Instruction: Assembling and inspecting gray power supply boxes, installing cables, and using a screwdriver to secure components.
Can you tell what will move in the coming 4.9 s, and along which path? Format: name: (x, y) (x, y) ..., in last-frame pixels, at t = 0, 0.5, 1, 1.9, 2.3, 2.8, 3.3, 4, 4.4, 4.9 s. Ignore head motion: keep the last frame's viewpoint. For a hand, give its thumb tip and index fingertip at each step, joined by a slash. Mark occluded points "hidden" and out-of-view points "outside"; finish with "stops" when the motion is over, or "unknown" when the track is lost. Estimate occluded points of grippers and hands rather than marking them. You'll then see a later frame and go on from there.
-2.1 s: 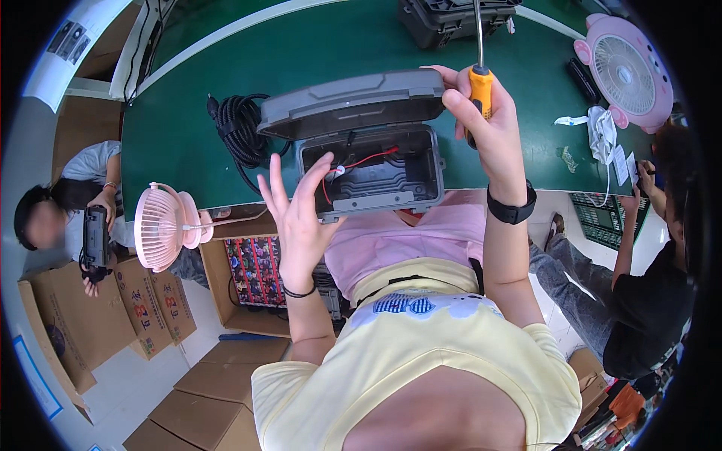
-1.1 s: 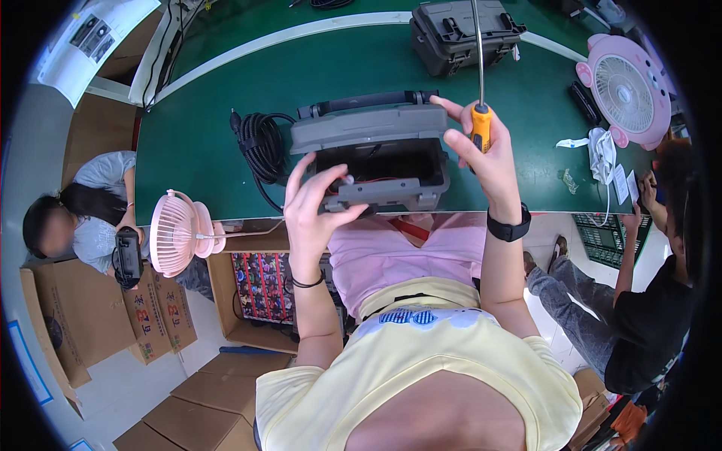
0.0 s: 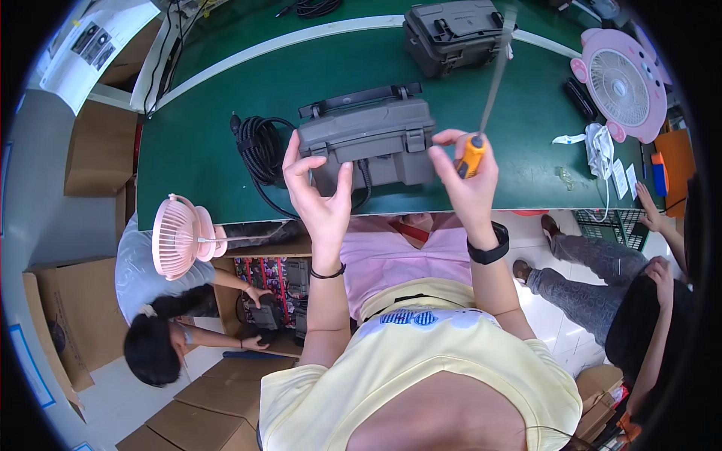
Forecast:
orange-handled screwdriver: (474, 151) (464, 114) (403, 147) (461, 198) (443, 188) (446, 194) (429, 197) (425, 200) (464, 201) (509, 163)
gray power supply box: (368, 143) (378, 146) (372, 139) (366, 124) (360, 123) (357, 119) (354, 116) (352, 115) (333, 147) (206, 105)
coiled black power cable: (259, 149) (259, 149) (259, 149) (259, 149) (259, 149) (259, 149) (259, 149) (259, 149) (259, 149) (222, 160)
left hand: (349, 164)/(320, 158) (359, 165)/(330, 154) (344, 158)/(330, 138) (337, 105)/(321, 87) (327, 122)/(314, 103) unknown
right hand: (428, 151)/(451, 148) (423, 117)/(446, 116) (408, 147)/(415, 135) (459, 202)/(462, 180) (449, 200)/(444, 185) (443, 202)/(437, 181) (430, 207)/(421, 192) (425, 212)/(415, 197) (461, 207)/(451, 193) (500, 160)/(502, 146)

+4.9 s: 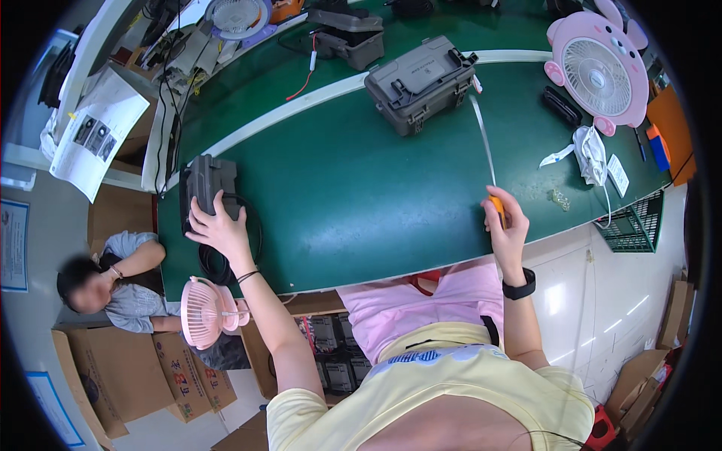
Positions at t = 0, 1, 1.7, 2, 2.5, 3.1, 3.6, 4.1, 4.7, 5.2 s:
orange-handled screwdriver: (496, 203) (490, 200) (489, 197) (443, 206) stops
gray power supply box: (210, 192) (182, 230) stops
coiled black power cable: (231, 248) (158, 284) (158, 284) (158, 284) (158, 284) (158, 284) (158, 284) (158, 284) (158, 284) hidden
gray power supply box: (350, 38) (337, 70) (388, 212) (394, 211) (376, 205) (358, 232) stops
coiled black power cable: hidden hidden hidden hidden (380, 218) (260, 232) (280, 244) stops
left hand: (241, 206)/(220, 189) (312, 108)/(306, 106) (338, 244)/(313, 213) (320, 215)/(315, 191) (371, 227)/(349, 188) (285, 252)/(275, 245) (370, 285)/(386, 274) (360, 299)/(353, 290) (361, 231)/(351, 215) (357, 274)/(338, 262)
right hand: (487, 203)/(487, 187) (483, 202)/(484, 187) (479, 199)/(486, 181) (421, 219)/(439, 196) (417, 216)/(431, 186) (426, 215)/(435, 187) (428, 213)/(436, 185) (427, 213)/(433, 187) stops

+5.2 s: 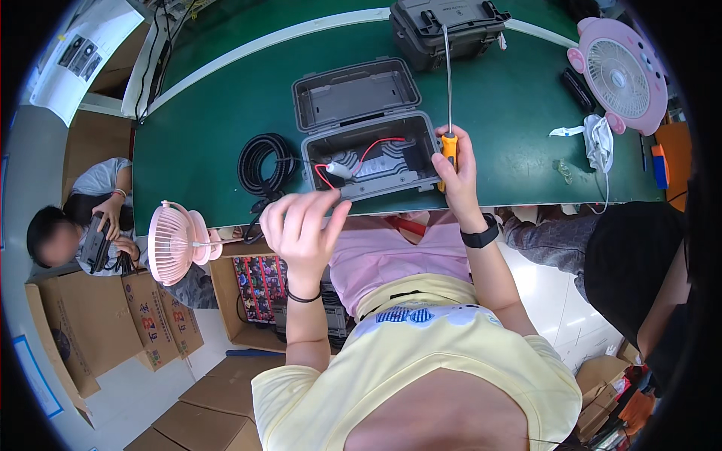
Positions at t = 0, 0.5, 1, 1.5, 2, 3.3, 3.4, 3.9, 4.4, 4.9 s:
orange-handled screwdriver: (450, 143) (457, 133) (474, 111) (476, 92) (498, 117) (449, 100) (447, 98) (447, 101) (449, 114) (446, 111)
gray power supply box: (368, 149) (369, 147) (373, 176) (380, 146) (377, 160) (354, 136) stops
left hand: (353, 203)/(335, 184) (357, 201)/(353, 181) (348, 228)/(362, 214) (361, 197)/(349, 173) (365, 210)/(346, 199) (338, 171)/(311, 160) (338, 169)/(321, 166) (333, 163)/(294, 157) (325, 167)/(291, 161) (308, 158)/(289, 152)
right hand: (432, 155)/(440, 129) (436, 136)/(448, 119) (433, 118)/(457, 94) (448, 89)/(464, 77) (466, 110)/(481, 98) (414, 100)/(430, 89) (412, 98)/(428, 88) (412, 102)/(428, 91) (414, 114)/(431, 103) (411, 109)/(429, 98)

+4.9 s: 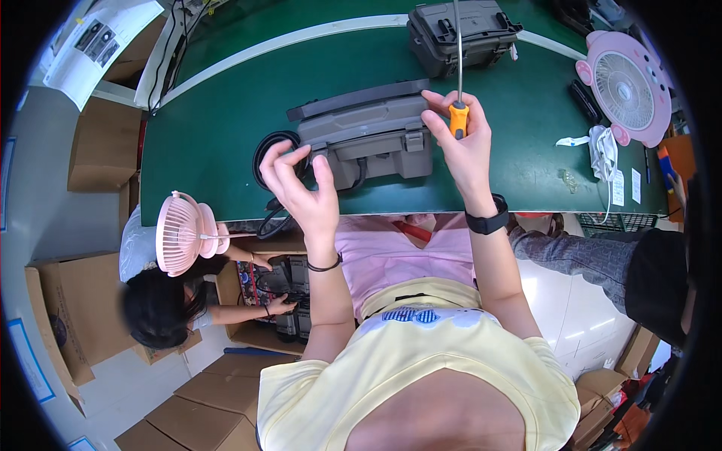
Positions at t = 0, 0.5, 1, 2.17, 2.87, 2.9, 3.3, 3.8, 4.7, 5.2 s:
orange-handled screwdriver: (459, 116) (445, 155) (458, 120) (418, 102) (406, 137) (407, 135) (413, 133) (410, 119) (432, 198) (424, 191)
gray power supply box: (365, 138) (369, 136) (369, 132) (361, 119) (357, 117) (357, 116) (358, 110) (364, 107) (356, 103) (356, 101)
left hand: (323, 155)/(304, 148) (324, 159)/(288, 122) (334, 160)/(288, 129) (325, 142)/(282, 116) (329, 137)/(284, 111) (330, 136)/(284, 111) (333, 128)/(291, 108) (368, 110)/(354, 61) (314, 95)/(310, 81) (319, 93)/(314, 79)
right hand: (425, 112)/(442, 103) (423, 152)/(441, 137) (418, 124)/(438, 108) (406, 111)/(408, 93) (405, 132)/(406, 124) (405, 131)/(406, 122) (403, 132)/(400, 117) (396, 119)/(397, 99) (432, 204)/(428, 177) (426, 198)/(421, 172)

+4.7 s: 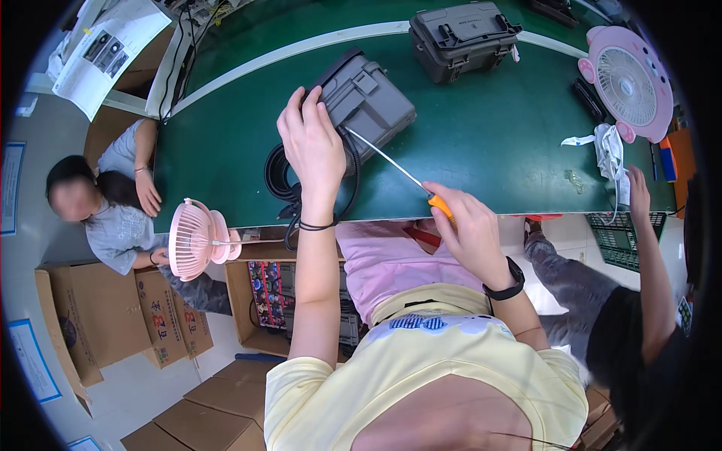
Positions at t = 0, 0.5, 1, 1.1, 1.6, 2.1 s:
orange-handled screwdriver: (438, 203) (430, 196) (426, 194) (427, 194) (424, 208) (426, 204)
right hand: (438, 208)/(433, 182) (433, 203)/(426, 177) (436, 204)/(426, 180) (436, 205)/(427, 181) (422, 212)/(417, 183) (425, 211)/(414, 184)

